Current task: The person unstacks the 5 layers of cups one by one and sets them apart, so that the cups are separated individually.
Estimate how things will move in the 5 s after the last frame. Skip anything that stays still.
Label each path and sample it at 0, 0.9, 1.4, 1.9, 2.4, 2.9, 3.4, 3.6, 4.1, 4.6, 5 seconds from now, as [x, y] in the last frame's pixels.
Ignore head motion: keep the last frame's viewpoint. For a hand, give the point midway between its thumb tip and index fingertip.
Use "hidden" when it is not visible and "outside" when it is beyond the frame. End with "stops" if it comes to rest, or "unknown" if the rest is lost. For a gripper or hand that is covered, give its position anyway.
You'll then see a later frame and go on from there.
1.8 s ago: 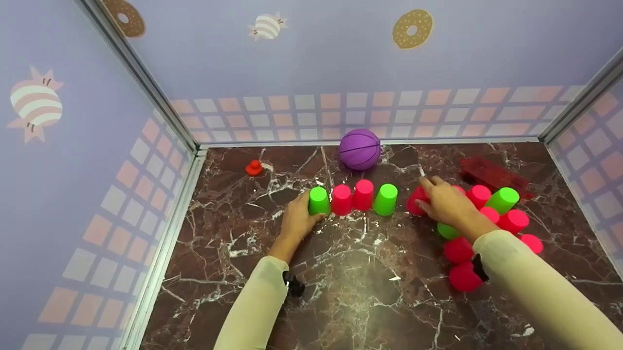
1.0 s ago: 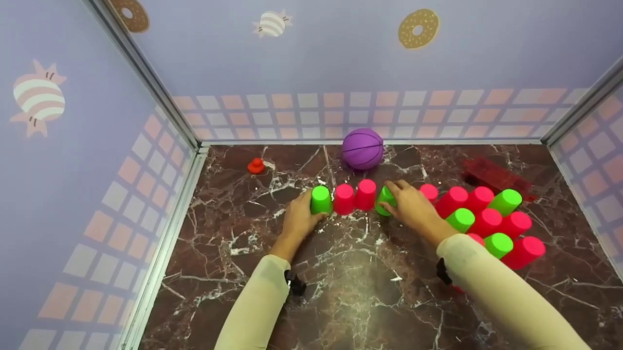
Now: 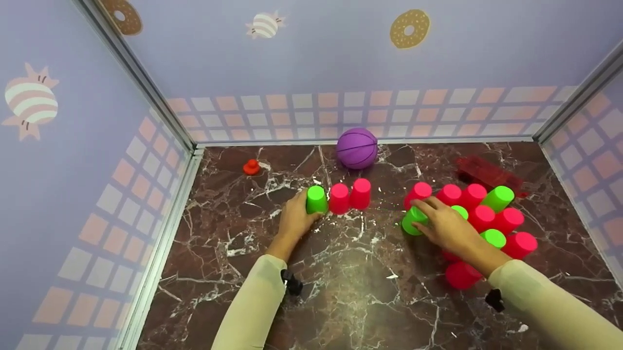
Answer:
red plastic cup: [360, 193] [360, 193] [360, 193] [360, 193] [360, 193] [360, 193] [360, 192] [359, 192] [365, 199] [382, 226] [412, 241]
right hand: [407, 209] [415, 211] [415, 210] [416, 206] [394, 192] [363, 185] [355, 182] [355, 182] [362, 187] [378, 213] [405, 229]

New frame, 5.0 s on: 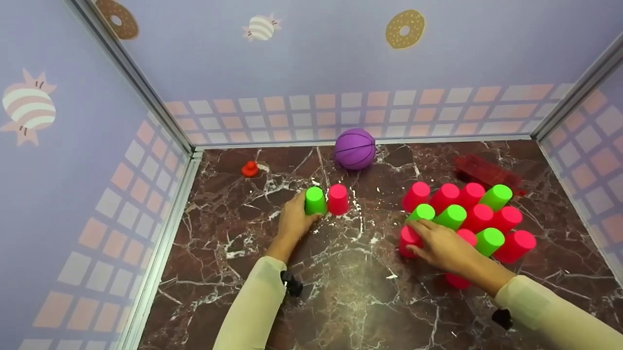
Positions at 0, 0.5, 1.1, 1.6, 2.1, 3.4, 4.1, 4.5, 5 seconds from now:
red plastic cup: [410, 241] [422, 246] [425, 247] [424, 247] [416, 242] stops
red plastic cup: [337, 199] [337, 199] [337, 199] [337, 199] [337, 199] [337, 199] [337, 199] [341, 206] [354, 217]
right hand: [403, 229] [418, 235] [423, 235] [424, 234] [418, 224] [338, 192] [333, 189] [337, 195] [351, 206]

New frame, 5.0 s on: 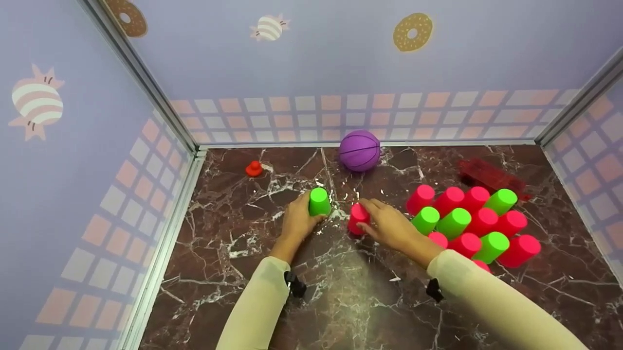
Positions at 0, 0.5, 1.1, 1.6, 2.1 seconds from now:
red plastic cup: [358, 219] [379, 205] [386, 196] stops
green plastic cup: [319, 202] [319, 202] [319, 203] [320, 202] [375, 217]
left hand: [315, 199] [316, 200] [316, 200] [316, 199] [369, 216]
right hand: [355, 208] [376, 194] [384, 184] stops

